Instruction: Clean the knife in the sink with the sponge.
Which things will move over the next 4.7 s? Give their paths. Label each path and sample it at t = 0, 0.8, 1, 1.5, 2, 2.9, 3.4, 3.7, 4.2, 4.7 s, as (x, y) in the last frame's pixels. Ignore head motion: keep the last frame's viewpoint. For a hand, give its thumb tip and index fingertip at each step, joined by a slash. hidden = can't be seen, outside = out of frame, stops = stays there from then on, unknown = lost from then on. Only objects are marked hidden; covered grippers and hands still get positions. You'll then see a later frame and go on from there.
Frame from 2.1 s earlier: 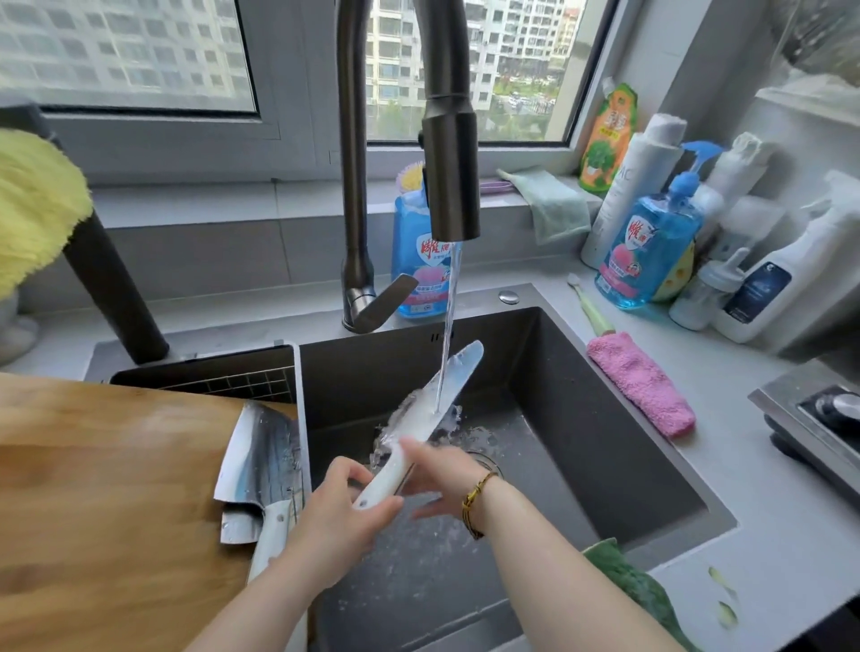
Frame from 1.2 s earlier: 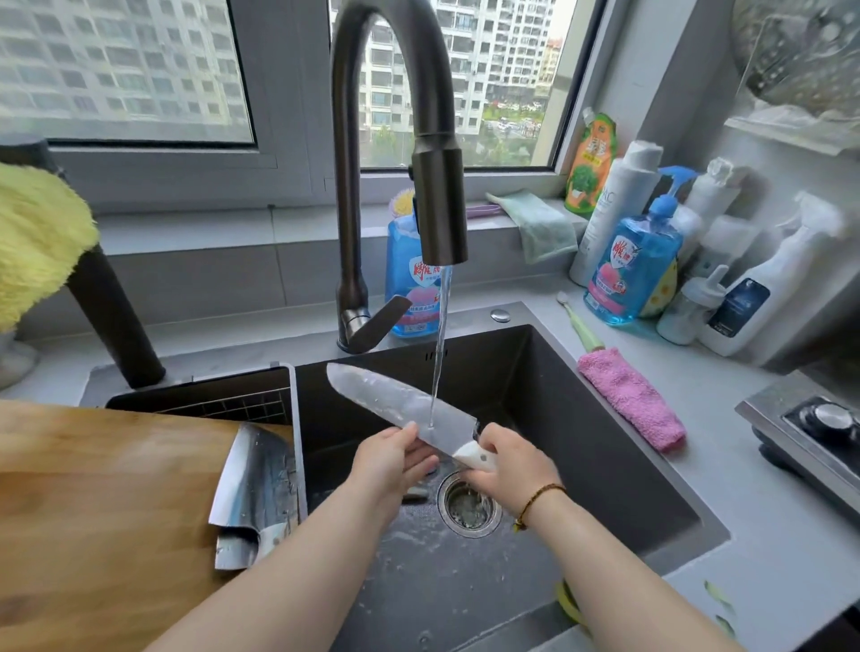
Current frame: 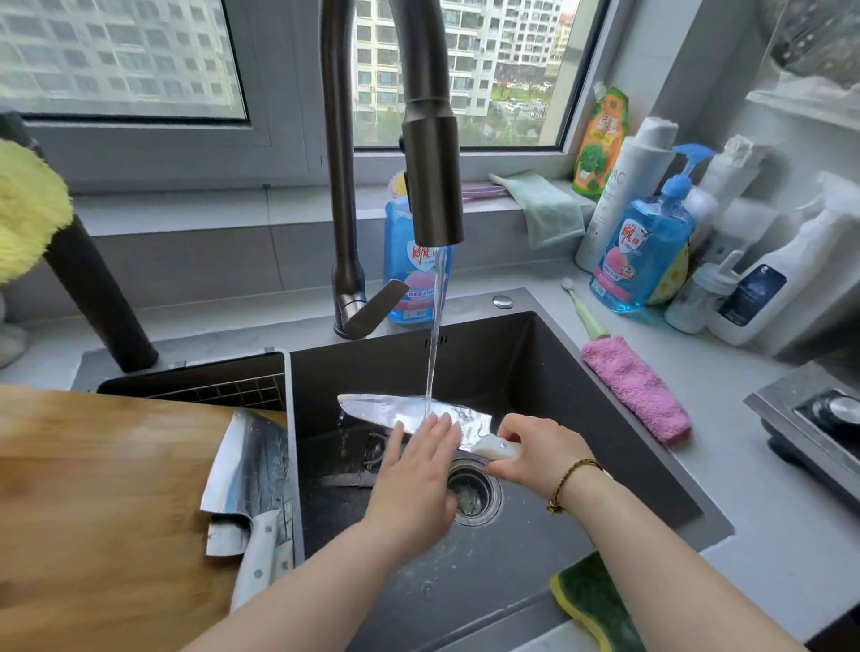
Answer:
large white-handled chef's knife: (450, 425) (361, 423) (304, 442) (167, 511) (229, 514) stops
small white paring knife: (365, 480) (365, 480) (365, 480) (365, 480) (365, 480) (365, 480) (358, 461) (345, 488) (349, 490) (427, 493)
left hand: (447, 467)/(453, 398) (352, 485)/(364, 497) (316, 513)/(331, 523) (156, 591)/(138, 637) (207, 582)/(181, 622) (322, 469)/(296, 417) (316, 481)/(302, 466) (312, 482)/(300, 458) (314, 451)/(304, 407) (391, 504)/(392, 469)
right hand: (477, 457)/(498, 443) (363, 439)/(353, 478) (300, 450)/(274, 500) (269, 484)/(254, 508) (283, 500)/(277, 488) (340, 522)/(347, 495) (363, 484)/(373, 470) (371, 492)/(378, 487) (382, 502)/(381, 494) (414, 500)/(402, 485)

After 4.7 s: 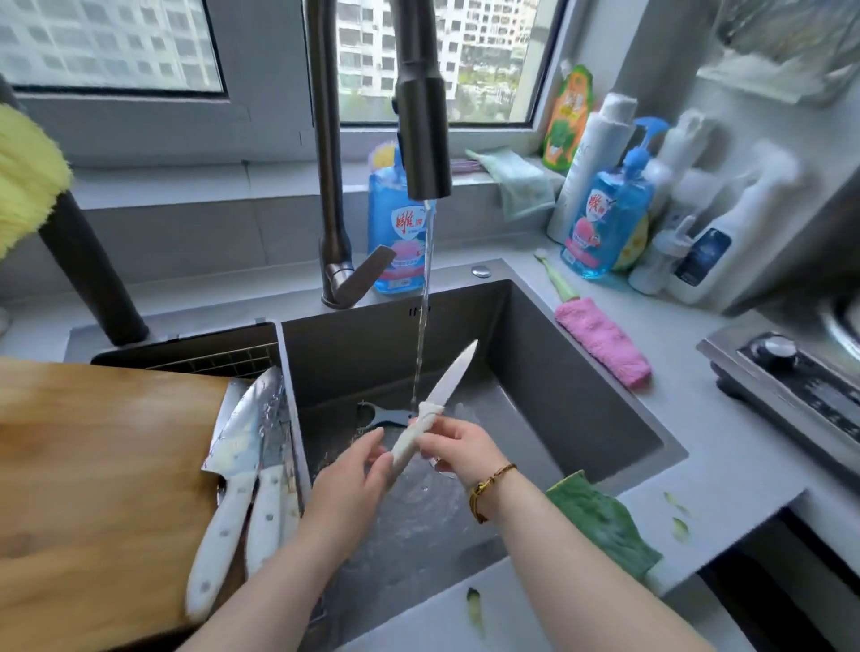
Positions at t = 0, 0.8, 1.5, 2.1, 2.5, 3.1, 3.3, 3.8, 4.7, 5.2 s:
small white paring knife: (429, 411) (465, 435) (452, 414) (418, 401) (417, 400) (423, 408) (418, 405) (446, 420) (417, 423) (395, 382)
yellow and green sponge: (603, 523) (557, 479) (467, 387) (475, 374) (452, 389) (458, 383) (435, 394) (497, 391) (595, 507) (595, 507)
left hand: (391, 443)/(389, 415) (429, 451)/(437, 469) (414, 438)/(429, 456) (398, 438)/(393, 423) (391, 416)/(388, 403) (394, 424)/(394, 410) (388, 422)/(388, 408) (412, 435)/(413, 427) (385, 430)/(407, 455) (366, 412)/(394, 432)
right hand: (412, 439)/(400, 426) (555, 486)/(566, 427) (465, 391)/(468, 388) (472, 375)/(473, 364) (450, 383)/(448, 372) (463, 376)/(460, 365) (439, 396)/(433, 386) (496, 415)/(495, 400) (453, 409)/(466, 397) (404, 374)/(400, 388)

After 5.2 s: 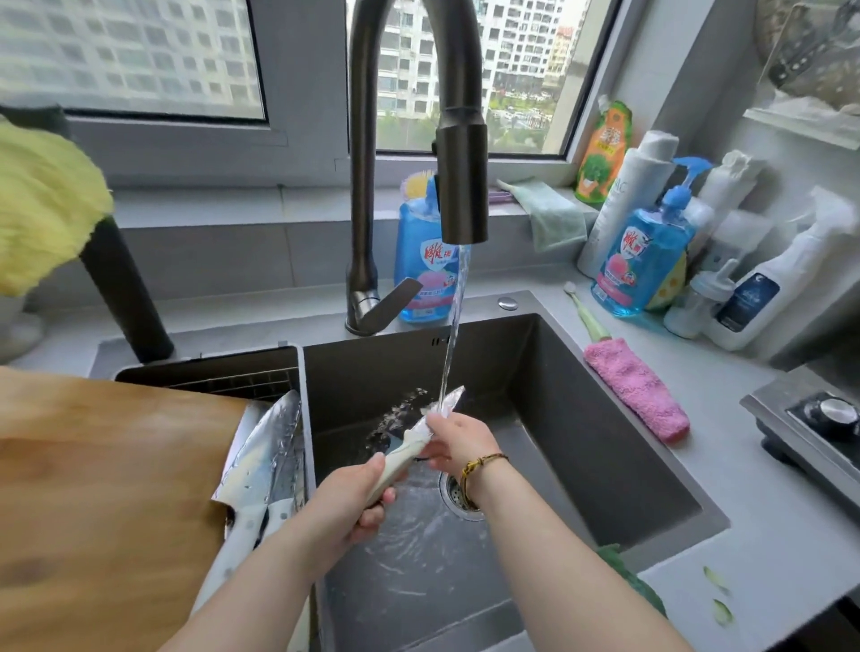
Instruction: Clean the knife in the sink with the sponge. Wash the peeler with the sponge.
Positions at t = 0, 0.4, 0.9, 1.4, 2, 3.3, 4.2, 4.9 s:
small white paring knife: (418, 436) (411, 445) (405, 436) (415, 447) (272, 452) (213, 491) (215, 521) (215, 521)
light blue peeler: (391, 441) (391, 441) (391, 441) (391, 441) (391, 441) (391, 441) (398, 447) (510, 387)
left hand: (383, 453)/(411, 477) (388, 467)/(405, 480) (387, 463)/(379, 440) (401, 479)/(394, 454) (261, 489)/(263, 469) (208, 498)/(195, 479) (344, 509)/(321, 456) (357, 466)/(342, 428)
right hand: (425, 413)/(420, 429) (427, 411)/(416, 431) (445, 403)/(469, 401) (440, 408)/(435, 425) (369, 457)/(362, 464) (380, 488)/(373, 494) (426, 438)/(419, 430) (521, 416)/(532, 410)

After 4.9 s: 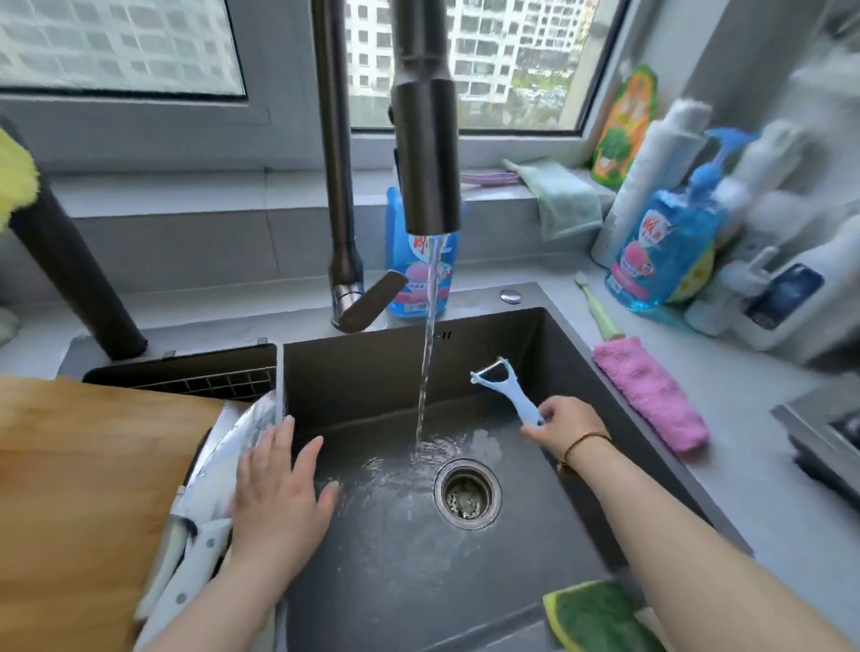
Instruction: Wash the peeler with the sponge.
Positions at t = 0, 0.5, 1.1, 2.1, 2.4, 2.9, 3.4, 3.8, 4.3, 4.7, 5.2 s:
light blue peeler: (511, 390) (514, 497) (474, 505) (442, 518) (431, 495) (427, 513) (422, 505) (419, 489) (416, 478) (421, 485) (426, 500)
yellow and green sponge: (601, 620) (601, 620) (568, 577) (464, 439) (475, 450) (494, 457) (462, 460) (439, 479) (479, 427) (478, 423) (481, 432)
left hand: (334, 477)/(319, 435) (519, 497)/(529, 518) (475, 491)/(492, 504) (418, 499)/(451, 508) (419, 477)/(451, 487) (422, 523)/(438, 499) (398, 508)/(437, 493) (425, 481)/(447, 486) (399, 473)/(422, 469) (409, 472)/(435, 469) (430, 524)/(432, 499)
right hand: (521, 424)/(534, 417) (502, 528)/(523, 518) (568, 599)/(576, 527) (469, 454)/(454, 453) (479, 471)/(464, 460) (498, 470)/(486, 433) (464, 483)/(449, 479) (439, 504)/(424, 495) (479, 449)/(466, 432) (476, 448)/(466, 434) (481, 462)/(472, 439)

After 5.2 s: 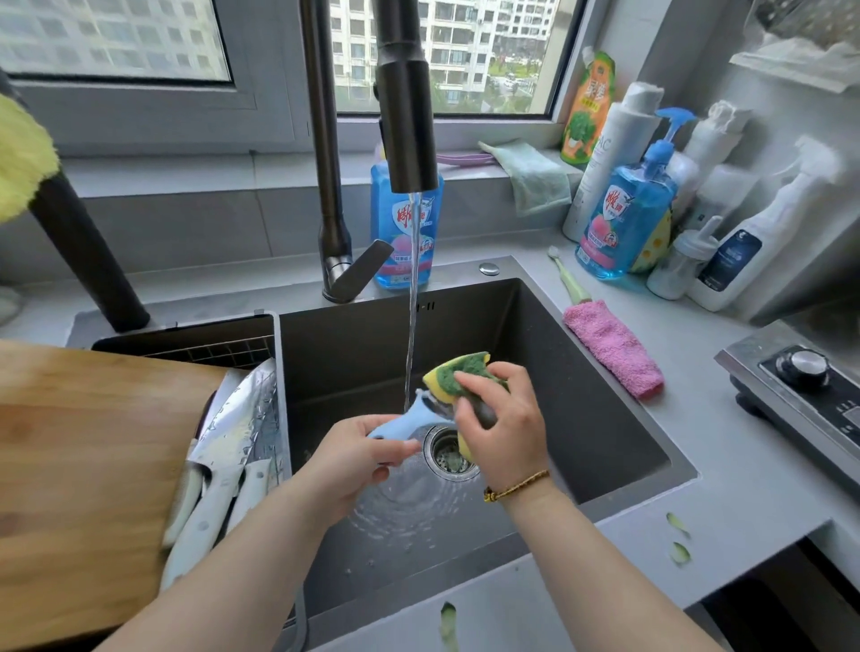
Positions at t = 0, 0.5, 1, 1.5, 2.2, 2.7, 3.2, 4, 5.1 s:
light blue peeler: (414, 419) (420, 416) (408, 404) (427, 411) (414, 365) (400, 364) (434, 361) (428, 361) (392, 394)
yellow and green sponge: (461, 380) (456, 388) (452, 391) (541, 476) (583, 511) stops
left hand: (418, 449)/(420, 431) (405, 435)/(435, 426) (405, 411)/(430, 410) (408, 425)/(428, 429) (390, 398)/(403, 380) (377, 389)/(382, 382) (407, 357)/(432, 377) (416, 373)/(427, 391) (378, 411)/(390, 405)
right hand: (459, 393)/(452, 379) (452, 395)/(445, 384) (451, 399)/(440, 387) (543, 502)/(529, 490) (391, 373)/(396, 376) (382, 362)/(384, 372) (421, 357)/(413, 364) (416, 354)/(405, 366) (413, 356)/(404, 366)

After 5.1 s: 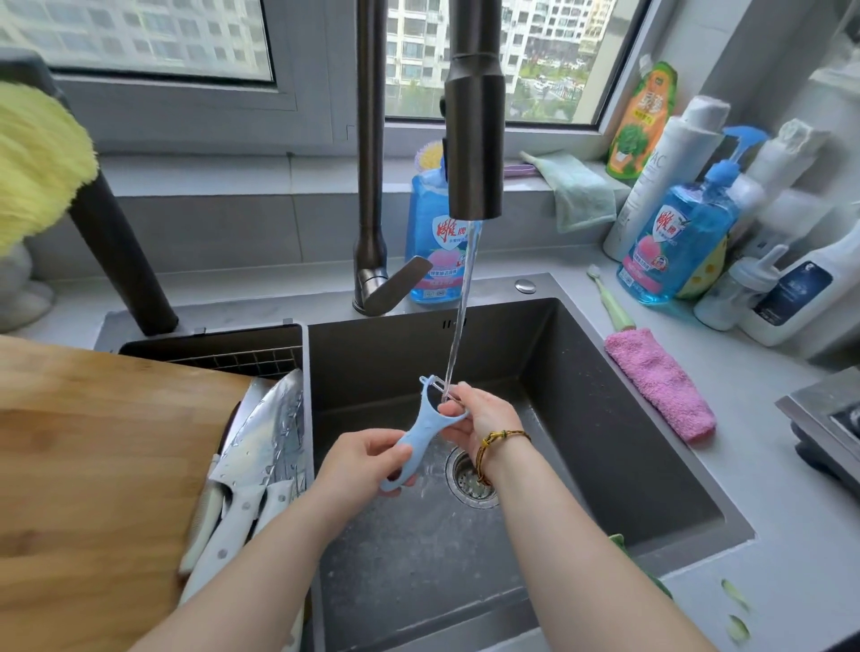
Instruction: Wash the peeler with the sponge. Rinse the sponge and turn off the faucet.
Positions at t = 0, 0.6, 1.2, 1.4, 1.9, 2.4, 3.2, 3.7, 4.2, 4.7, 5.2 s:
light blue peeler: (426, 425) (433, 432) (409, 419) (418, 426) (256, 516) outside outside outside outside hidden hidden
yellow and green sponge: (634, 562) (634, 562) (634, 562) (634, 562) (634, 562) (634, 562) (634, 562) (634, 562) (634, 562) (578, 534) (453, 404)
left hand: (411, 443)/(424, 437) (418, 448)/(431, 444) (386, 434)/(395, 421) (400, 445)/(407, 432) (242, 532)/(237, 479) outside outside/(121, 625) outside (354, 519)/(355, 483) (361, 468)/(352, 424) (440, 408)/(436, 394)
right hand: (449, 383)/(440, 393) (460, 399)/(450, 400) (425, 404)/(418, 394) (439, 403)/(430, 391) (314, 459)/(301, 430) (183, 578)/(162, 558) (269, 566)/(268, 504) (290, 549)/(277, 504) (523, 528)/(551, 468) (555, 543)/(597, 484) (449, 380)/(442, 373)

